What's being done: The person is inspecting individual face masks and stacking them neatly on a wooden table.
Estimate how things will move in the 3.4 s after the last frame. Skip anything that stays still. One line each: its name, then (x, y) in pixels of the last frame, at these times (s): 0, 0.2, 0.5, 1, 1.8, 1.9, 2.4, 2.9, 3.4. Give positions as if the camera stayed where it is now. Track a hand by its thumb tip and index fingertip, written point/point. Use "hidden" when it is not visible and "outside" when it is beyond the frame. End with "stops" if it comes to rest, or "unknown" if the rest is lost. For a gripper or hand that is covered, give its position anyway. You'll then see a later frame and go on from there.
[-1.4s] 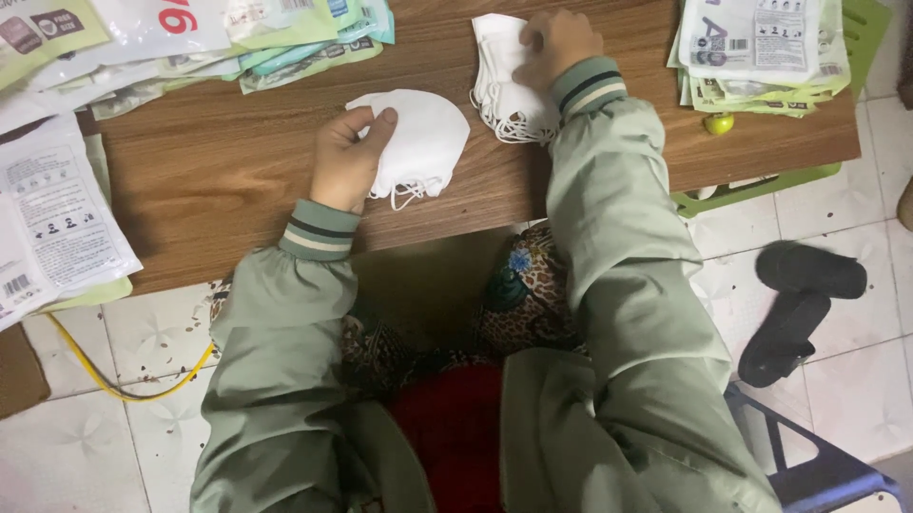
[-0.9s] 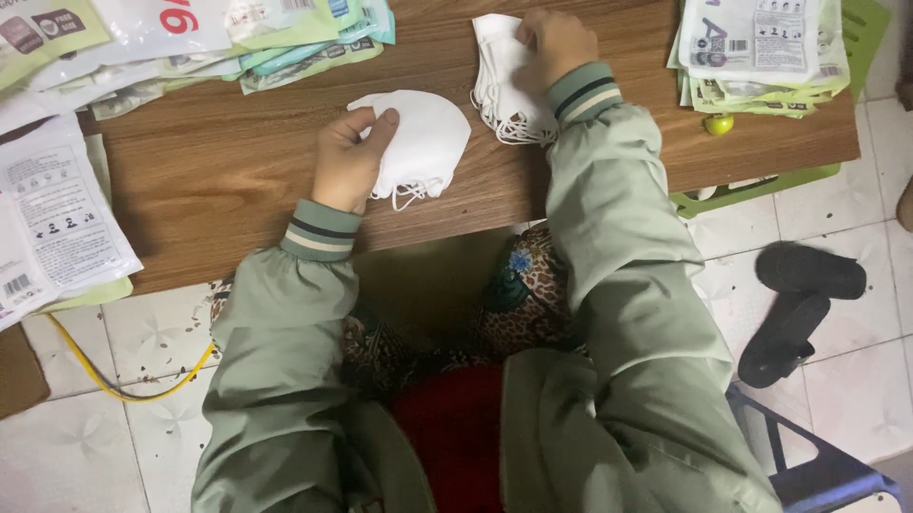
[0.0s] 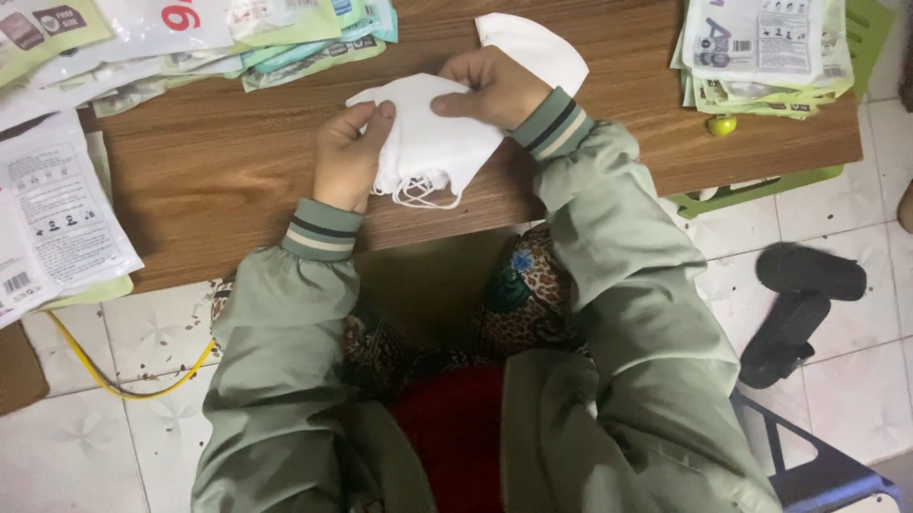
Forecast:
white folded face mask: (444, 133) (441, 138) (438, 142) (433, 137) (431, 138) (429, 137) (418, 129) hidden hidden
white folded face mask: (535, 57) (535, 57) (535, 57) (535, 57) (535, 57) (535, 57) (523, 70) (477, 113) (429, 134)
left hand: (391, 107)/(401, 111) (395, 109)/(407, 112) (398, 112)/(407, 113) (396, 109)/(400, 131) (396, 109)/(405, 112) (394, 108)/(406, 112) (379, 103)/(385, 109) (381, 100)/(391, 98) (390, 104)/(399, 103)
right hand: (432, 103)/(437, 100) (428, 110)/(432, 104) (422, 116)/(426, 111) (488, 50)/(499, 37) (510, 80)/(539, 27) (515, 72)/(534, 26) (536, 36)/(534, 25) (466, 62)/(472, 57) (421, 90)/(429, 80)

